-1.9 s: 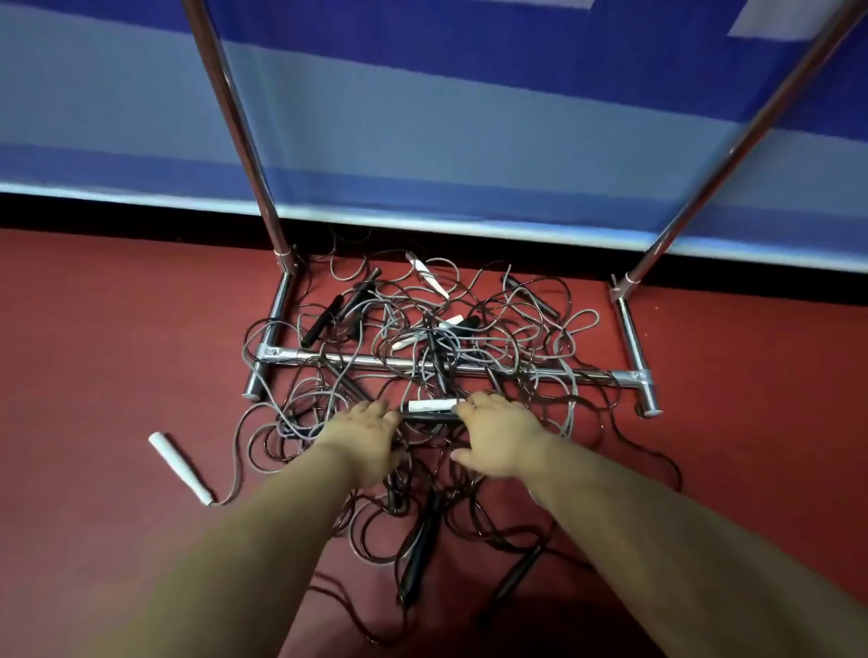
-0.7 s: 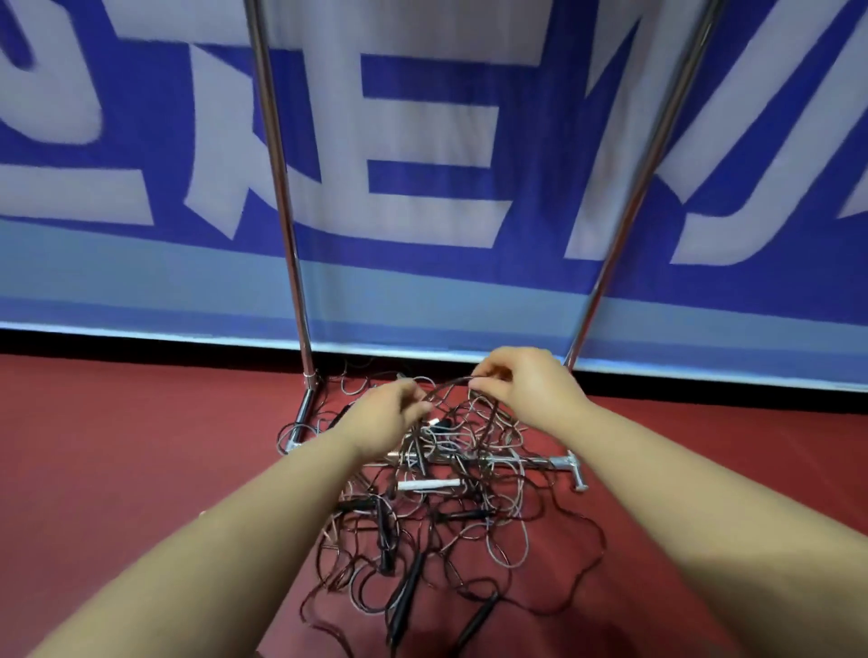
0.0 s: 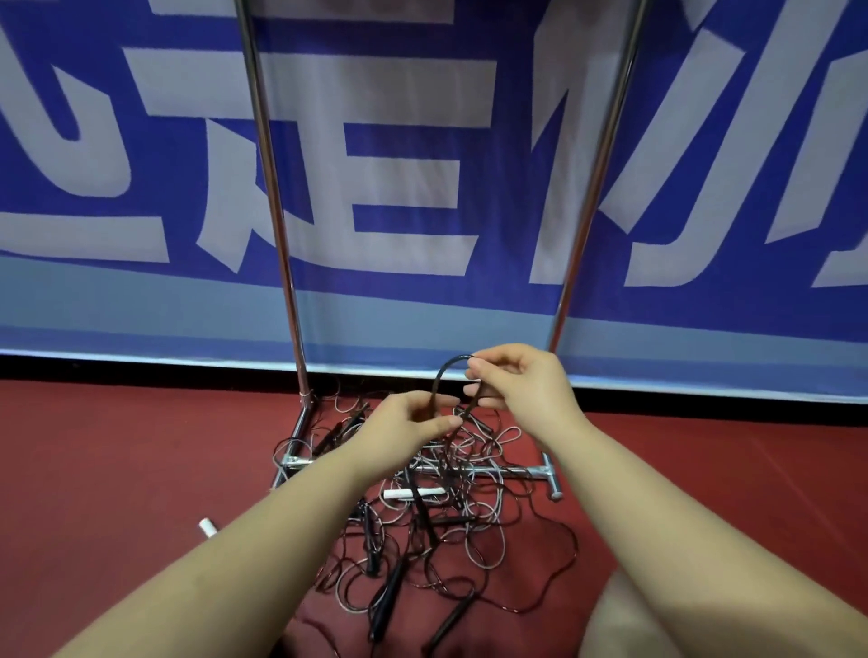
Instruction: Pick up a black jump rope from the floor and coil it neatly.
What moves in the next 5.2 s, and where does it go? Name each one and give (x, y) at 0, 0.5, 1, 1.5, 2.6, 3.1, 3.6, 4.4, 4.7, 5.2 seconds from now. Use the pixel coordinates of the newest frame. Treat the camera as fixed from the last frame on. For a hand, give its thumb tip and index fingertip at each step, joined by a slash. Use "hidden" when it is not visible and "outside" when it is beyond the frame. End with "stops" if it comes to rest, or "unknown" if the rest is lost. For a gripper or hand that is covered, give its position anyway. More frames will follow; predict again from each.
black jump rope: (441, 380) (395, 416) (384, 407) (417, 401) (415, 431) (425, 426) (424, 438) (374, 432) (383, 444) (393, 427)
left hand: (460, 420)/(462, 402) (405, 422)/(405, 430) (374, 374)/(378, 380) (394, 366)/(402, 372) (416, 401)/(425, 402) (399, 375)/(413, 379) (442, 435)/(445, 430) (405, 395)/(411, 397) (420, 407)/(432, 405) (424, 407)/(431, 412)
right hand: (470, 362)/(469, 360) (432, 385)/(428, 386) (382, 441)/(388, 421) (412, 412)/(420, 412) (422, 443)/(417, 439) (421, 432)/(424, 425) (447, 370)/(447, 379) (440, 386)/(439, 391) (460, 375)/(458, 379) (458, 365)/(447, 376)

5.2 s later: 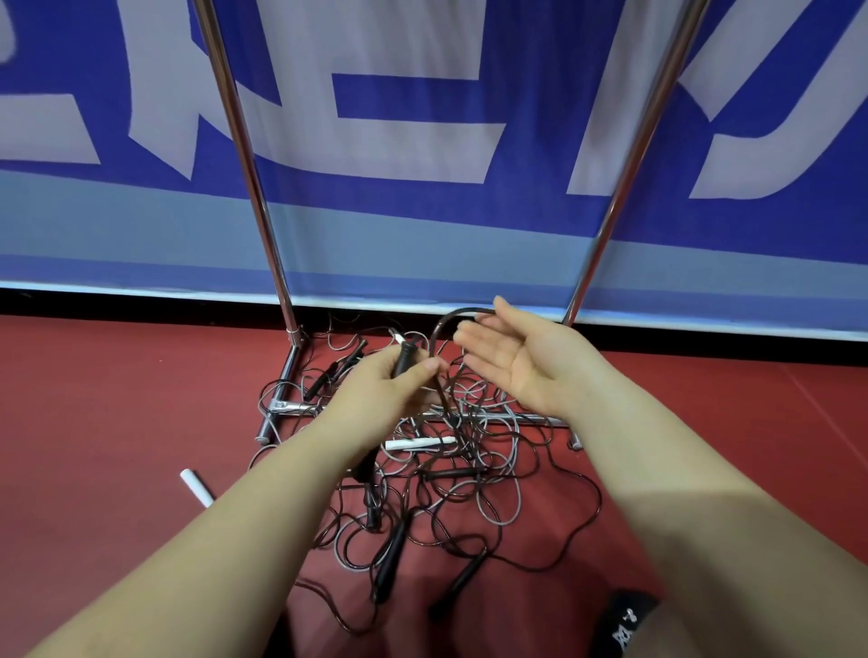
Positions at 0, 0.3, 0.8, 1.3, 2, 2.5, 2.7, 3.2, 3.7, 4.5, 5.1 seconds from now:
black jump rope: (393, 387) (369, 396) (385, 396) (369, 406) (383, 408) (376, 402) (369, 398) (379, 413) (369, 404) (380, 420) (368, 402)
left hand: (437, 360)/(446, 367) (398, 328)/(412, 337) (434, 372)/(446, 354) (415, 351)/(419, 351) (430, 357)/(452, 350) (421, 358)/(431, 359) (393, 333)/(409, 333) (423, 360)/(441, 359) (404, 344)/(417, 346) (437, 388)/(449, 377) (403, 341)/(411, 333)
right hand: (485, 301)/(469, 316) (422, 406)/(427, 398) (466, 314)/(460, 326) (431, 352)/(426, 360) (453, 313)/(447, 327) (476, 296)/(464, 298) (419, 398)/(419, 388) (456, 324)/(452, 327) (447, 348)/(442, 339) (472, 308)/(461, 312) (429, 390)/(425, 373)

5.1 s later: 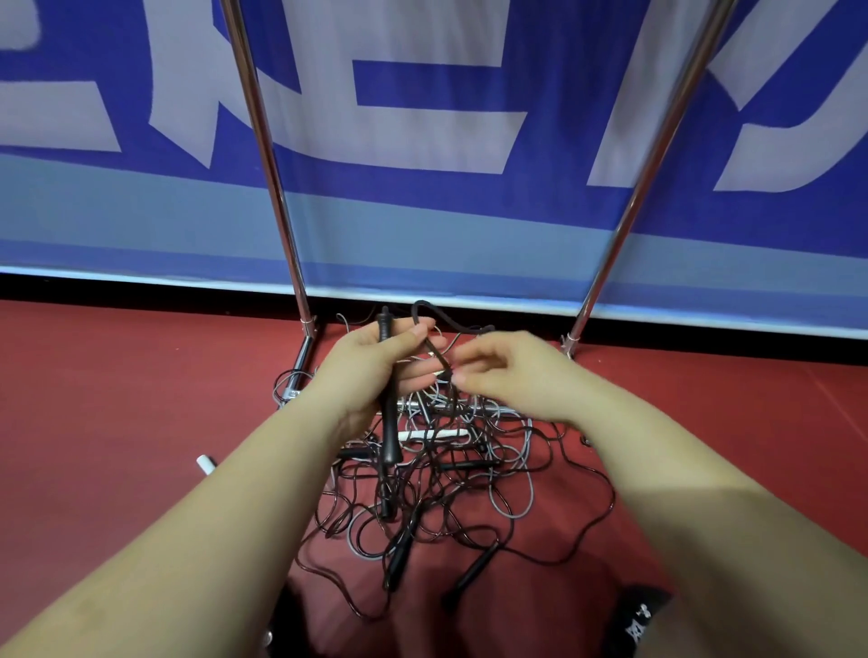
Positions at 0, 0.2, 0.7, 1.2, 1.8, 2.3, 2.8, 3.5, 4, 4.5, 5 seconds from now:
black jump rope: (389, 389) (387, 380) (403, 401) (386, 384) (404, 401) (384, 382) (382, 377) (392, 388) (402, 415) (386, 397) (400, 415)
left hand: (425, 329)/(434, 321) (415, 315)/(426, 309) (456, 370)/(467, 367) (415, 315)/(430, 316) (454, 362)/(469, 360) (409, 308)/(424, 310) (409, 308)/(427, 306) (417, 317)/(432, 322) (454, 373)/(469, 375) (418, 334)/(432, 335) (452, 361)/(465, 369)
right hand: (450, 379)/(446, 362) (445, 384)/(449, 387) (492, 297)/(485, 300) (441, 393)/(441, 386) (498, 297)/(484, 299) (437, 387)/(442, 386) (447, 346)/(459, 359) (441, 364)/(441, 375) (502, 292)/(491, 298) (443, 402)/(441, 386) (493, 299)/(490, 309)

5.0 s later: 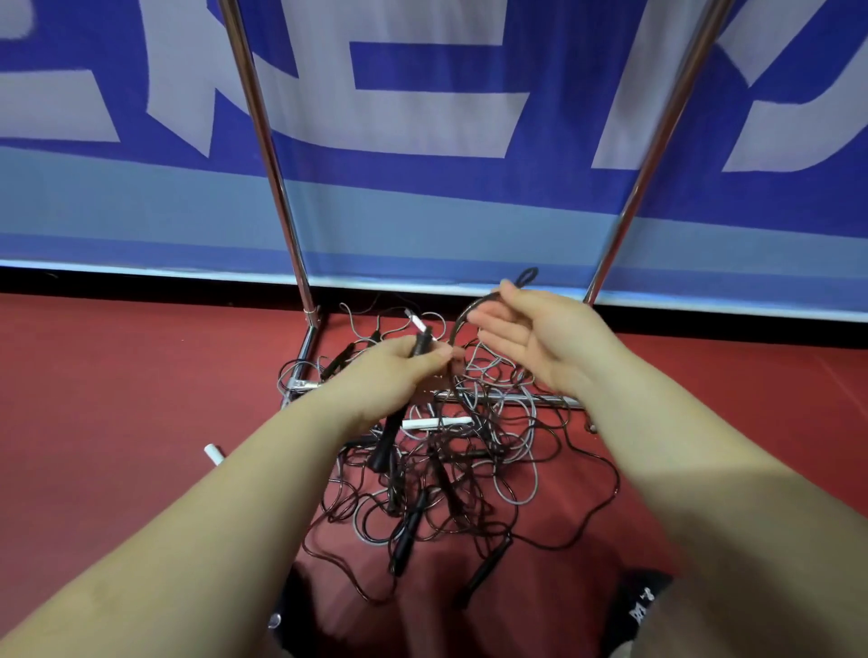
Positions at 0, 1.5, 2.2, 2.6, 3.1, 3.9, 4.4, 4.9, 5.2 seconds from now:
black jump rope: (401, 402) (403, 389) (421, 397) (410, 400) (454, 342) (396, 272) (385, 288) (467, 365) (471, 373)
left hand: (453, 347)/(467, 355) (444, 331)/(456, 330) (456, 341)/(475, 356) (474, 352)/(463, 377) (456, 367)/(465, 380) (402, 276)/(421, 292) (385, 308)/(390, 323) (459, 382)/(464, 406) (480, 397)/(461, 424)
right hand: (494, 283)/(490, 294) (478, 298)/(469, 306) (462, 308)/(463, 325) (461, 303)/(446, 346) (515, 255)/(512, 301) (430, 330)/(434, 377) (427, 362)/(446, 380) (473, 325)/(474, 322) (478, 335)/(477, 339)

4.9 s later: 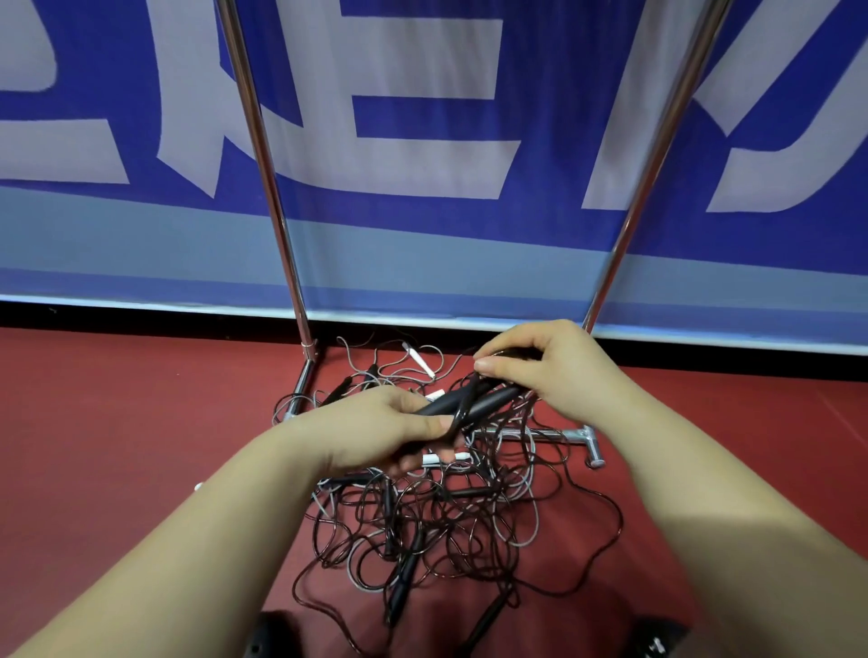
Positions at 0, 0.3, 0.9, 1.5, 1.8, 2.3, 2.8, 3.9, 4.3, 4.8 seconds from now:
black jump rope: (464, 404) (468, 412) (455, 355) (469, 338) (483, 324) (448, 330) (441, 379) (428, 330) (408, 361) (466, 419)
left hand: (456, 422)/(462, 446) (478, 438)/(459, 465) (448, 401)/(450, 410) (463, 339)/(431, 345) (457, 309)/(432, 309) (409, 308)/(419, 306) (420, 356)/(429, 363) (386, 320)/(414, 316) (377, 329)/(396, 328) (456, 365)/(479, 357)
right hand: (470, 364)/(471, 361) (475, 374)/(474, 378) (559, 250)/(443, 326) (502, 286)/(480, 304) (524, 269)/(496, 288) (412, 363)/(437, 398) (435, 380)/(431, 363) (424, 358)/(420, 406) (393, 402)/(411, 426) (459, 417)/(464, 435)

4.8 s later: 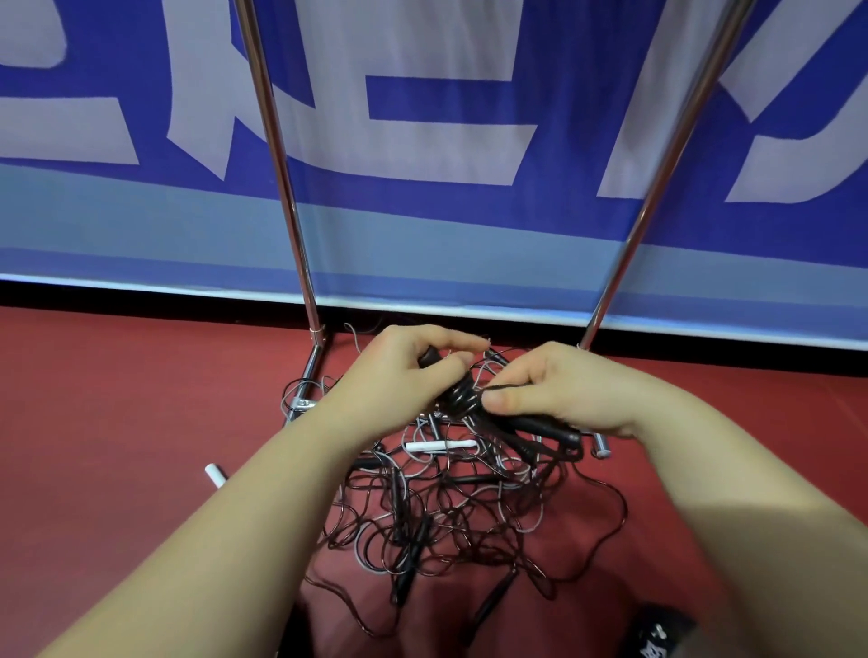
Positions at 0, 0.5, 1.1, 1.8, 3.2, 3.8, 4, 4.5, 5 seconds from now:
black jump rope: (481, 407) (483, 338) (462, 324) (468, 320) (399, 307) (481, 394) (493, 413) (496, 353) (438, 336)
left hand: (471, 353)/(495, 345) (437, 300)/(459, 287) (442, 303)/(445, 285) (438, 314)/(458, 305) (393, 315)/(387, 304) (464, 399)/(464, 381) (479, 426)/(493, 397) (481, 374)/(480, 343) (423, 337)/(417, 321)
right hand: (476, 405)/(478, 423) (473, 320)/(474, 341) (466, 305)/(450, 335) (454, 318)/(457, 357) (456, 372)/(481, 403) (494, 364)/(501, 368) (494, 371)/(522, 400) (500, 344)/(510, 353) (445, 376)/(432, 405)

